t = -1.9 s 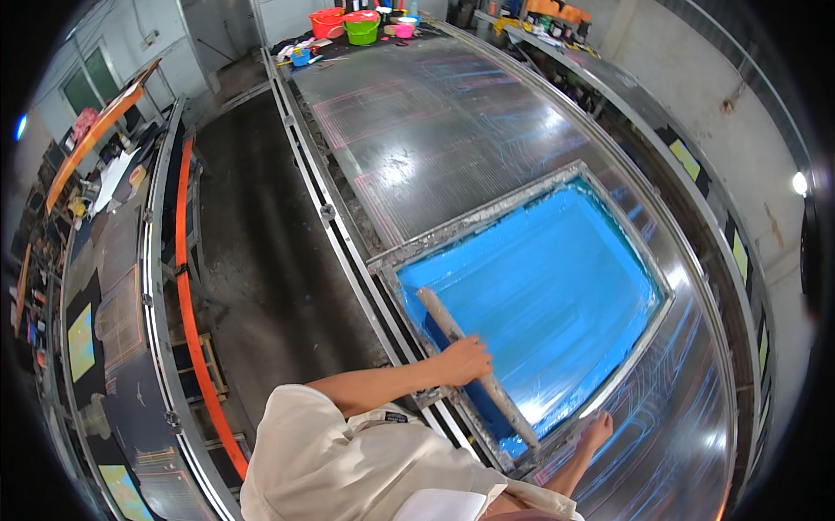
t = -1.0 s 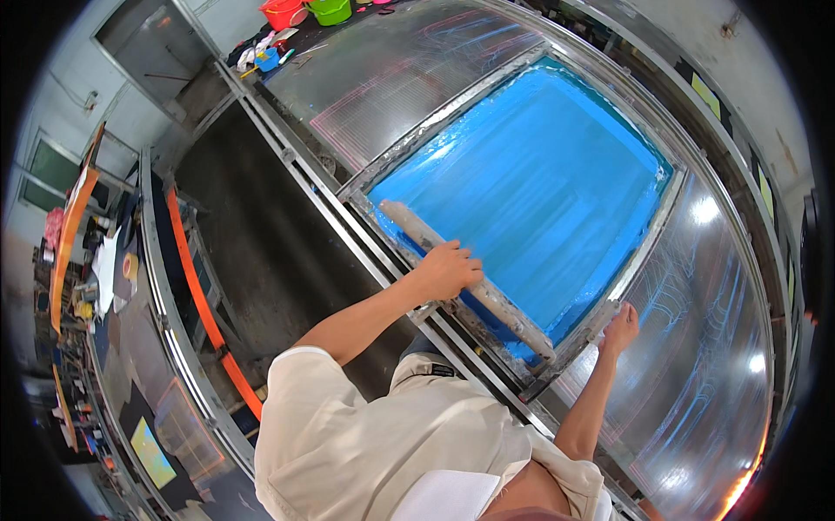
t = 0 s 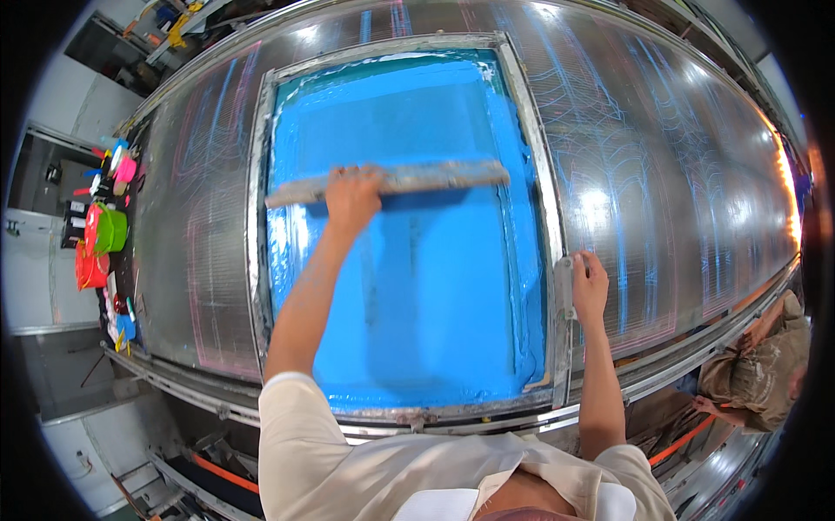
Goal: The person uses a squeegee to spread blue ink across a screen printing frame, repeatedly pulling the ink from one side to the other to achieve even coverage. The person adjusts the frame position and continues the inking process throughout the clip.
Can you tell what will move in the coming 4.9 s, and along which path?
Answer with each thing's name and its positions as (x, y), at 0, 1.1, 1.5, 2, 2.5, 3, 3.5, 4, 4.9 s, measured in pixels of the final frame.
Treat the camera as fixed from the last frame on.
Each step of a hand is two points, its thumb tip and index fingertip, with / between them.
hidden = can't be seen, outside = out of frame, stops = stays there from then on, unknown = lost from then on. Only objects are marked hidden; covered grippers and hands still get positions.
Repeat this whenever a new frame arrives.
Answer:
wooden squeegee with blue blade: (388, 184) (410, 381) (413, 370) (417, 365) (386, 363) (421, 347) (455, 354) (465, 353) (463, 354)
screen printing frame with blue ink: (402, 228) (395, 228) (407, 213) (415, 207) (390, 219) stops
left hand: (369, 188)/(380, 176) (394, 378)/(409, 365) (407, 374)/(408, 364) (417, 368)/(415, 367) (419, 365)/(412, 356) (215, 357)/(202, 344) (206, 346)/(194, 332) (203, 357)/(196, 342) (164, 348)/(152, 333)
right hand: (577, 257)/(575, 255) (570, 227)/(569, 221) (572, 218)/(568, 215) (580, 210)/(577, 207) (453, 376)/(442, 355) (485, 369)/(481, 345) (503, 380)/(501, 351) (514, 379)/(513, 352) (508, 381)/(508, 352)

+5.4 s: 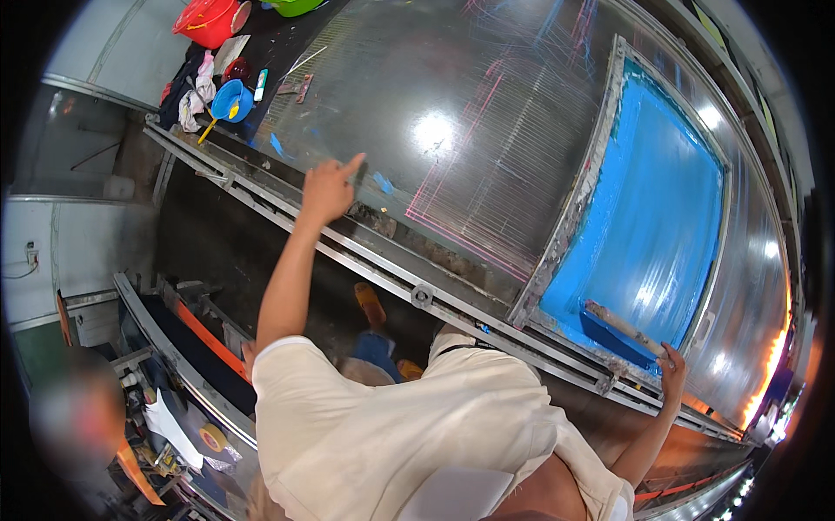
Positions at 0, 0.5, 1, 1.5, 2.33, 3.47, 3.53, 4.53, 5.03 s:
wooden squeegee with blue blade: (625, 335) (623, 324) (630, 331) (630, 323) (626, 330) (616, 348) (622, 343) (681, 150) (610, 346)
screen printing frame with blue ink: (646, 215) (646, 215) (646, 215) (627, 207) (621, 202) (608, 225) (617, 225) (615, 250) (618, 229)
left hand: (346, 184)/(361, 160) (458, 202)/(467, 201) (615, 335)/(619, 324) (615, 319)/(617, 313) (606, 324)/(616, 318) (602, 351)/(617, 341) (608, 337)/(626, 328) (679, 156)/(681, 146) (595, 337)/(615, 331)
right hand: (658, 362)/(664, 346) (658, 354)/(663, 337) (706, 315)/(709, 308) (711, 291)/(708, 291) (706, 290)/(704, 287) (693, 313)/(691, 309) (695, 317)/(693, 314) (695, 316)/(691, 319) (697, 306)/(693, 304)

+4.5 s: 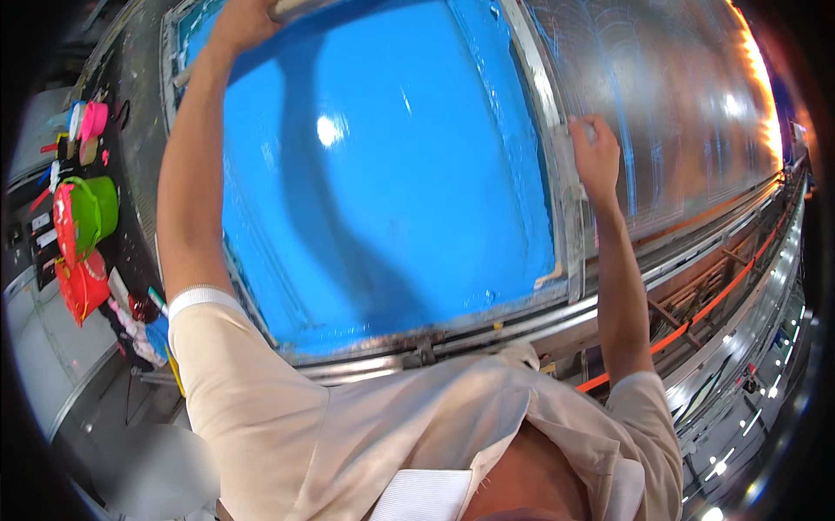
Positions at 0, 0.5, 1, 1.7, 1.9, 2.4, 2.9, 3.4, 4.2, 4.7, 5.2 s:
wooden squeegee with blue blade: (280, 13) (410, 306) (403, 296) (240, 210) (206, 217) (358, 196) (671, 200) (729, 317) (749, 327) (772, 305) (779, 310)
screen printing frame with blue ink: (378, 163) (383, 153) (355, 118) (385, 139) (415, 111) (516, 96) (702, 389) (704, 404) (710, 376) (739, 344) (746, 336)
left hand: (284, 22)/(279, 10) (364, 323)/(384, 299) (366, 308)/(365, 297) (262, 298)/(251, 289) (214, 254)/(221, 242) (247, 163)/(254, 138) (645, 248)/(617, 188) (725, 319)/(716, 304) (754, 328)/(741, 319) (775, 306)/(765, 300) (782, 311)/(774, 307)
right hand: (572, 119)/(578, 121) (567, 99)/(567, 95) (580, 85)/(574, 85) (638, 96)/(636, 88) (677, 133)/(676, 122) (726, 239)/(723, 220) (683, 431)/(684, 422) (646, 475)/(643, 473) (662, 459)/(658, 457) (711, 416)/(708, 414) (727, 394)/(724, 393)

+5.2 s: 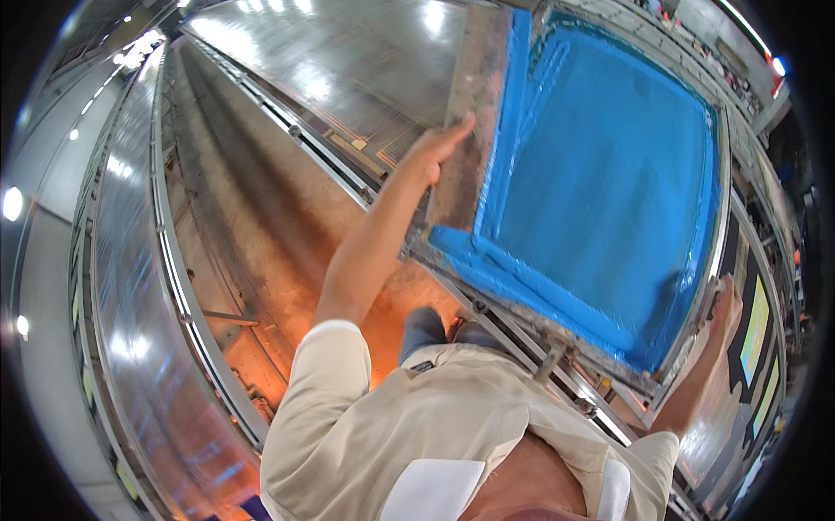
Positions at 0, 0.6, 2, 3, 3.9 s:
wooden squeegee with blue blade: (475, 120) (475, 77) (601, 196) (586, 184) (502, 101)
screen printing frame with blue ink: (594, 195) (586, 186) (602, 178) (584, 185) (580, 186)
left hand: (478, 120)/(479, 141) (455, 82)/(467, 97) (590, 157)/(610, 172) (585, 165)/(598, 180) (490, 112)/(478, 104)
right hand: (733, 282)/(727, 285) (700, 279)/(697, 282) (679, 267)/(674, 272) stops

